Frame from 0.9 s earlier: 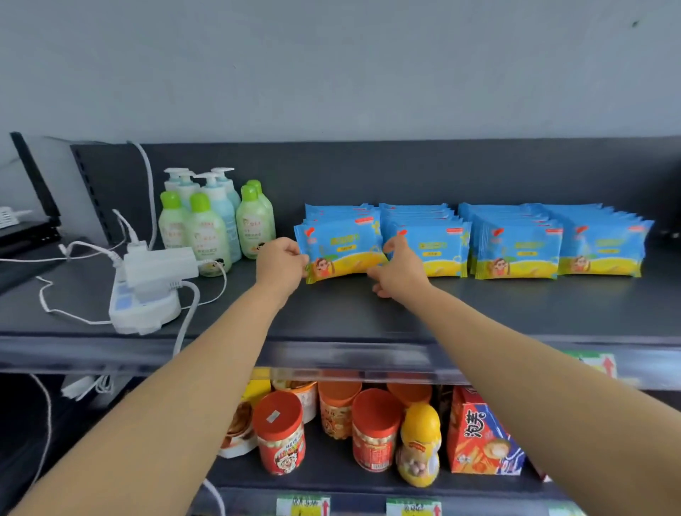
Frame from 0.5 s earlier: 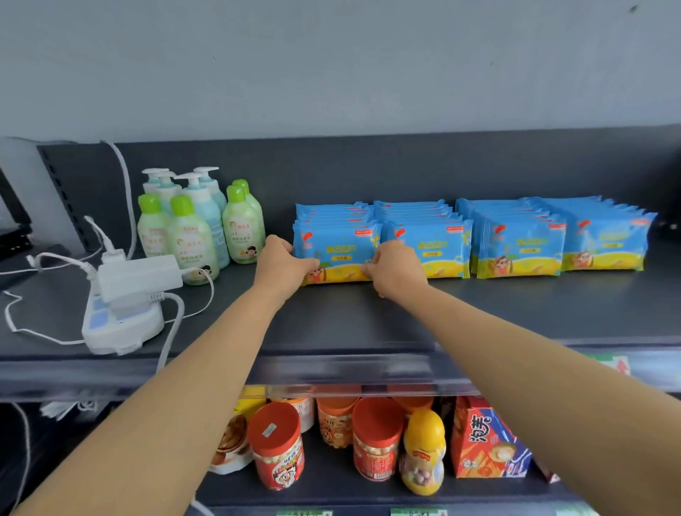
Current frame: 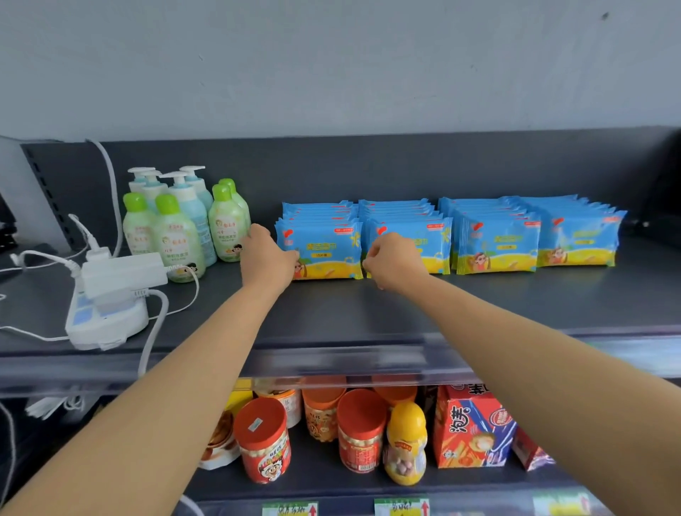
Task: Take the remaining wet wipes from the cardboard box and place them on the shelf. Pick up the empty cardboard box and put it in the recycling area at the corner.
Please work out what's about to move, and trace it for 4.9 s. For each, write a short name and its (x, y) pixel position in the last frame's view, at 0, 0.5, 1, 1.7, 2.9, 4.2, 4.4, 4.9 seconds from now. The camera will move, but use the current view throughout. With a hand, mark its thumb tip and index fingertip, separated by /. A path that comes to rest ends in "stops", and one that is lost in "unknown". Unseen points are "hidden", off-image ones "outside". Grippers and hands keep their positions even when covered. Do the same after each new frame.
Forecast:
left hand: (293, 249)/(270, 235) (413, 228)/(409, 210) outside outside outside unknown
right hand: (380, 261)/(373, 265) (522, 248)/(509, 253) outside outside unknown

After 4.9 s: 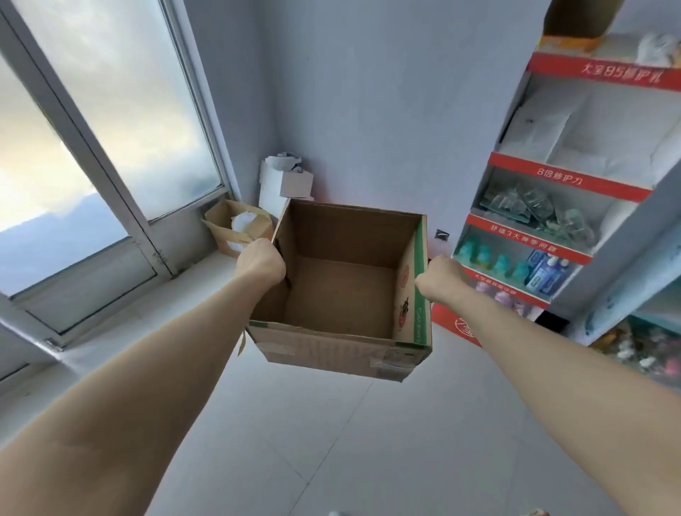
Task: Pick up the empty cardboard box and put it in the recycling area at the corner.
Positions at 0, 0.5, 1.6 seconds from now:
open brown cardboard box: (343, 289) (381, 191) (390, 203)
left hand: (267, 262)/(265, 259) (337, 166)/(336, 166) (363, 187)/(363, 187)
right hand: (428, 282)/(430, 282) (437, 191)/(436, 190) (416, 208)/(416, 211)

